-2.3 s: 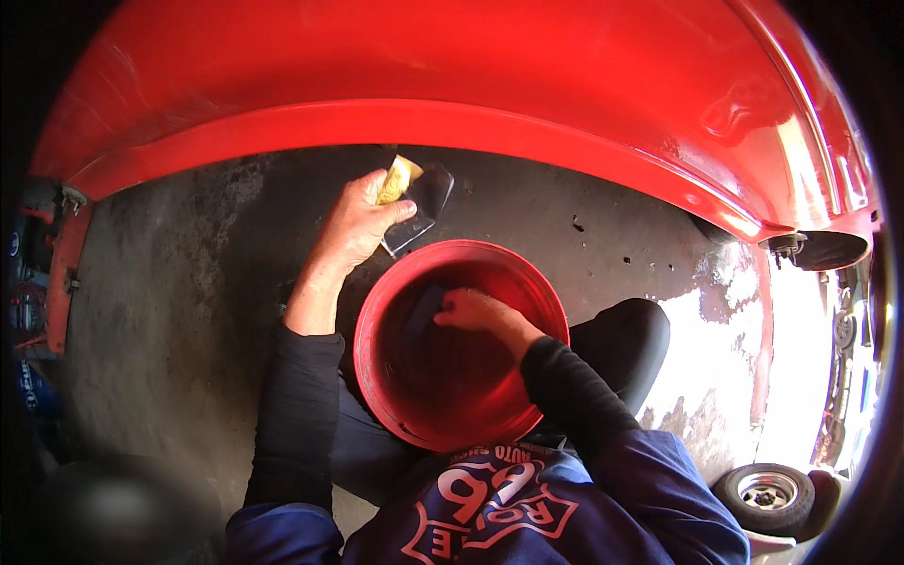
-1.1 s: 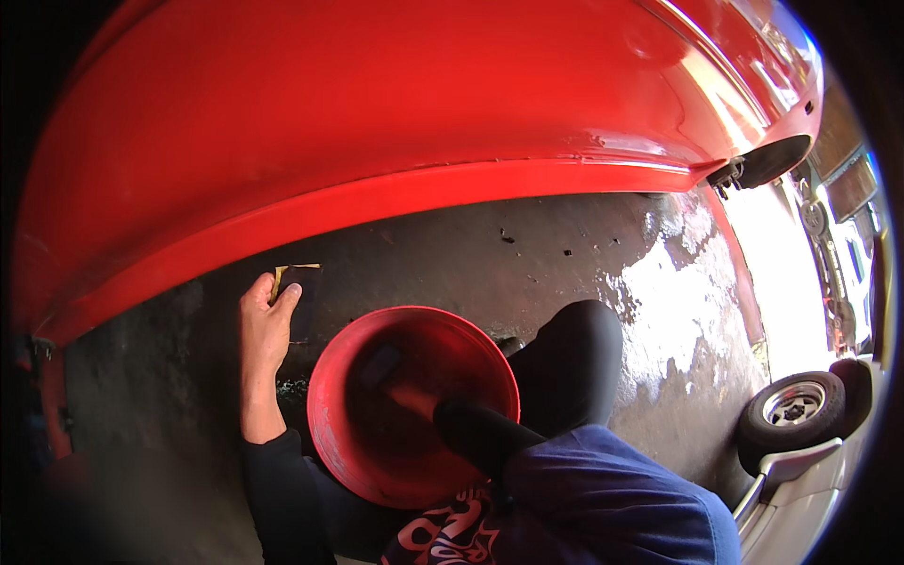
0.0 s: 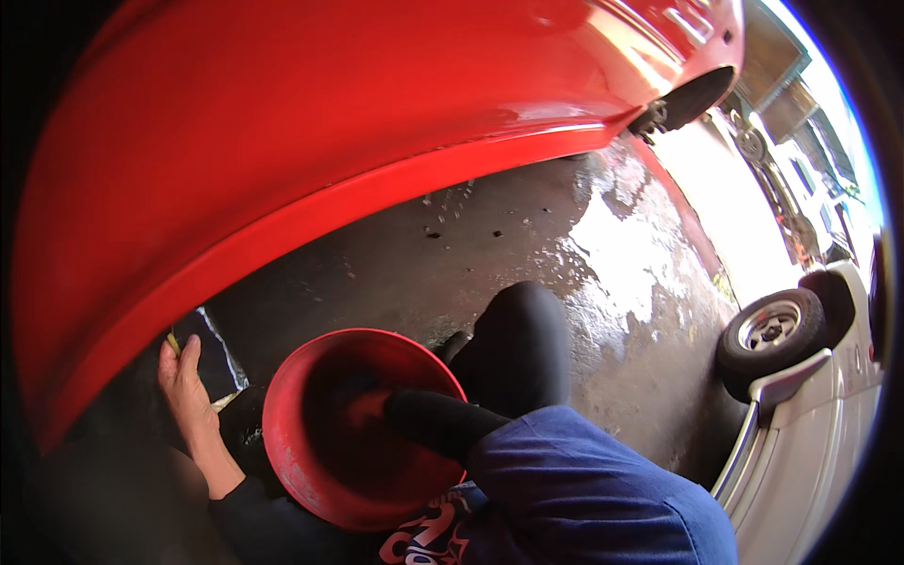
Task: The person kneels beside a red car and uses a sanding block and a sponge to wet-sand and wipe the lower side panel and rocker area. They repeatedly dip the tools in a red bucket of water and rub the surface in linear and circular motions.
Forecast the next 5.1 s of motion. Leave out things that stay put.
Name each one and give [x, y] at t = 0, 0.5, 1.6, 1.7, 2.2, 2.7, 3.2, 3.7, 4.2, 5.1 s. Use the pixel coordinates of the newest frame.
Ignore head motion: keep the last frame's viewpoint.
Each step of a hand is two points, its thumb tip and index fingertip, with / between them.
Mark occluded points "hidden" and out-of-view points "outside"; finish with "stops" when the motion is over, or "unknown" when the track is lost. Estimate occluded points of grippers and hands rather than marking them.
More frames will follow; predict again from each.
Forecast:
yellow-backed black sandpaper: [209, 359] [193, 362] [195, 367] [187, 366] [158, 377] [184, 354] [224, 355] [319, 276] [361, 246] [274, 338]
left hand: [189, 336]/[186, 322] [171, 341]/[169, 328] [173, 345]/[167, 327] [167, 348]/[162, 334] [132, 363]/[127, 355] [162, 345]/[155, 337] [200, 334]/[200, 325] [169, 304]/[223, 270] [109, 417]/[125, 387] [230, 321]/[235, 304]
right hand: [345, 416]/[348, 419] [372, 225]/[361, 247] [329, 220]/[271, 213] [302, 225]/[247, 231] [213, 286]/[167, 310] [343, 415]/[344, 427] [210, 353]/[202, 342] [321, 273]/[315, 257] [347, 226]/[340, 213] [273, 304]/[257, 302]

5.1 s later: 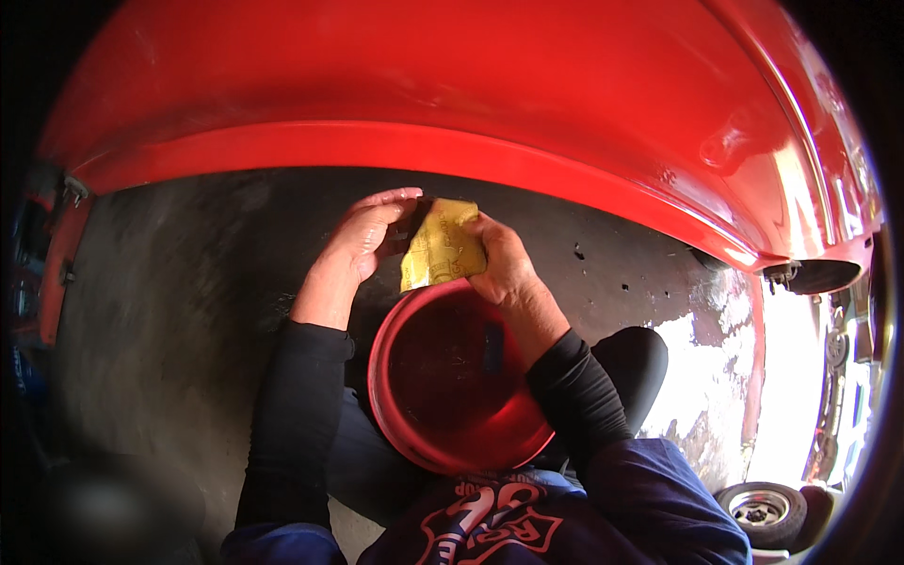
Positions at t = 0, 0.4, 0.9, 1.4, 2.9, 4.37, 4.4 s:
yellow-backed black sandpaper: [442, 244] [483, 245] [473, 237] [495, 226] [603, 229] [643, 254] [651, 247]
left hand: [408, 202]/[416, 193] [446, 201]/[455, 201] [449, 227]/[438, 210] [480, 258]/[488, 227] [339, 159]/[415, 168] [205, 175]/[252, 157] [206, 175]/[251, 157]
right hand: [466, 216]/[446, 205] [507, 228]/[497, 228] [490, 247]/[492, 231] [490, 238]/[493, 223] [613, 219]/[616, 200] [647, 238]/[646, 223] [651, 237]/[651, 225]

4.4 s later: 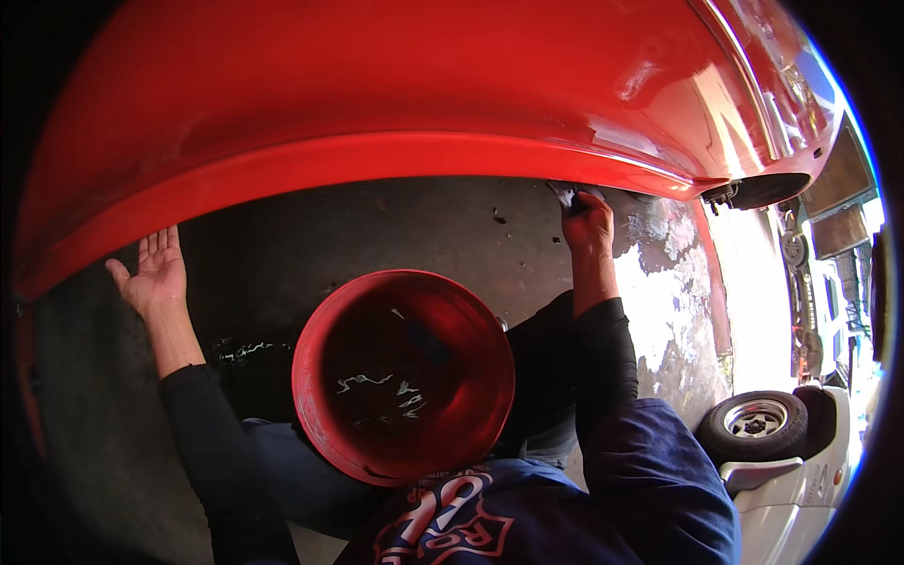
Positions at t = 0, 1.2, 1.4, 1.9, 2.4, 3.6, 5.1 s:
yellow-backed black sandpaper: [569, 199] [373, 196] [393, 195] [371, 215] [440, 205] [383, 192] [316, 303]
left hand: [106, 258]/[144, 222] [118, 247]/[161, 218] [106, 265]/[143, 230] [107, 260]/[145, 228] [120, 239]/[152, 217] [130, 231]/[168, 209] [182, 237]/[226, 221]
right hand: [568, 189]/[565, 176] [377, 165]/[375, 159] [403, 146]/[396, 137] [398, 192]/[396, 172] [492, 165]/[469, 161] [408, 160]/[403, 164] [297, 268]/[294, 281]

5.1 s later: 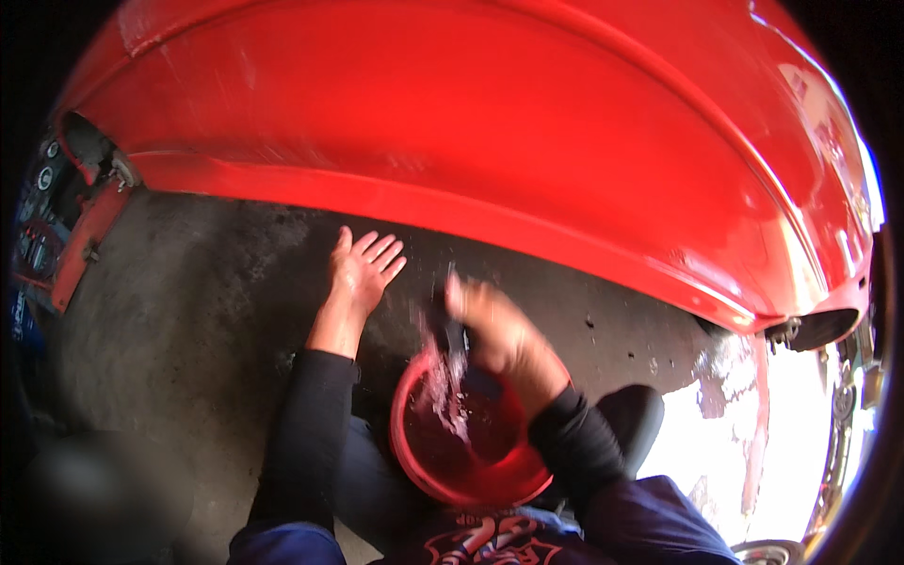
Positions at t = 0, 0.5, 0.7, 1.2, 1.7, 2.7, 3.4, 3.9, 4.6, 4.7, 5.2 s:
yellow-backed black sandpaper: [448, 322] [481, 210] [494, 229] [402, 216] [513, 252] [329, 193] [478, 355] hidden hidden hidden hidden
left hand: [343, 225]/[378, 232] [367, 204]/[415, 221] [272, 213]/[313, 207] [248, 227]/[283, 216] [294, 204]/[338, 202] [229, 240]/[254, 223] [285, 216]/[315, 217] [331, 529]/[340, 533] [298, 449]/[301, 461] [293, 442]/[296, 454] [264, 392]/[266, 404]
right hand: [449, 289]/[433, 300] [509, 247]/[501, 231] [503, 269]/[484, 243] [399, 248]/[383, 221] [512, 273]/[489, 248] [349, 214]/[333, 196] [506, 366]/[497, 357] [620, 467]/[617, 464] outside outside outside

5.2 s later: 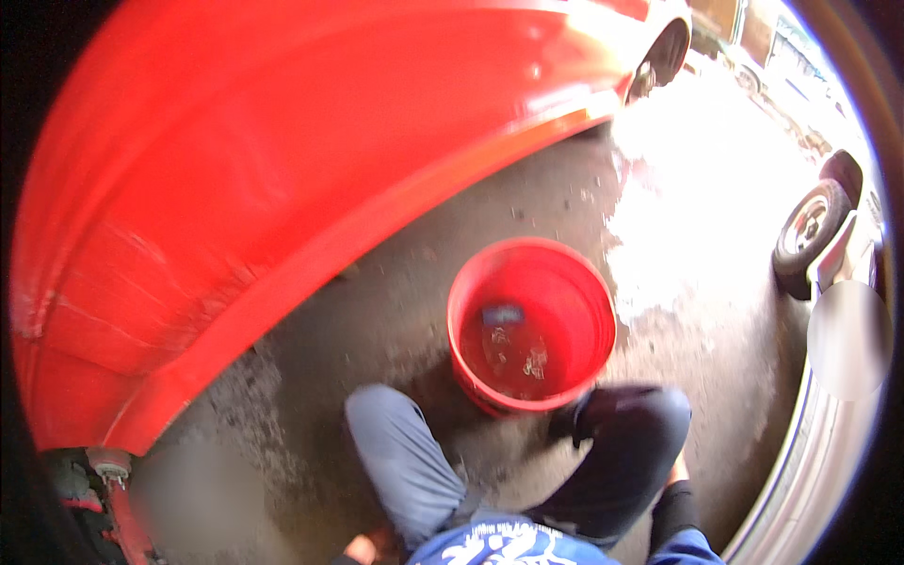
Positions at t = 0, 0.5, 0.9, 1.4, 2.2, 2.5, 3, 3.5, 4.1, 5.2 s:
yellow-backed black sandpaper: hidden hidden hidden hidden [369, 349] [392, 359] [348, 362] [320, 360] [352, 349] [334, 367]
red plastic bucket: [531, 325] [533, 326] [538, 332] [461, 400] [423, 427] stops
left hand: [377, 501]/[388, 507] [388, 305]/[385, 293] [406, 312]/[402, 299] [417, 321]/[415, 304] [362, 352]/[360, 318] [384, 360]/[389, 330] [342, 360]/[348, 335] [308, 360]/[309, 334] [343, 349]/[344, 322] [327, 348]/[322, 313]
right hand: [671, 430]/[669, 432] [455, 328]/[463, 332] [472, 378]/[478, 371] [470, 485]/[446, 476] [425, 163]/[462, 116] [402, 108]/[469, 87] [384, 372]/[380, 371] [418, 419]/[422, 429] [354, 117]/[414, 72] [281, 328]/[263, 275]

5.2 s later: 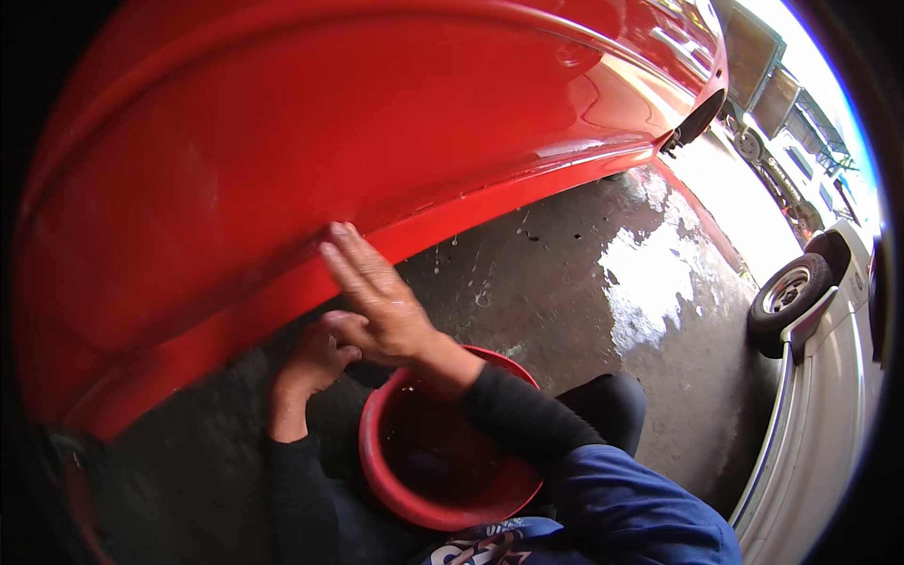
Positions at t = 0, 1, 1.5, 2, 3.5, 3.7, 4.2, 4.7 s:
yellow-backed black sandpaper: [364, 367] [375, 321] [383, 323] [381, 323] [413, 411] [425, 420] [380, 386] [408, 391]
blue sanding block: hidden [439, 474] [439, 474] [439, 474] [439, 474] [439, 474] [404, 434] [478, 365]
black folded sandpaper sheet: hidden hidden hidden hidden [470, 413] [466, 411] [408, 348] [443, 362]
left hand: [359, 345]/[358, 306] [365, 323]/[376, 299] [373, 324]/[383, 299] [371, 320]/[381, 295] [426, 398]/[427, 390] [450, 402]/[437, 397] [398, 350]/[403, 339] [432, 359]/[438, 352]
right hand: [332, 318]/[330, 252] [450, 445]/[445, 435] [444, 451]/[443, 441] [442, 453]/[438, 445] [471, 374]/[466, 377] [471, 361]/[462, 367] [419, 439]/[412, 415] [460, 363]/[454, 335]

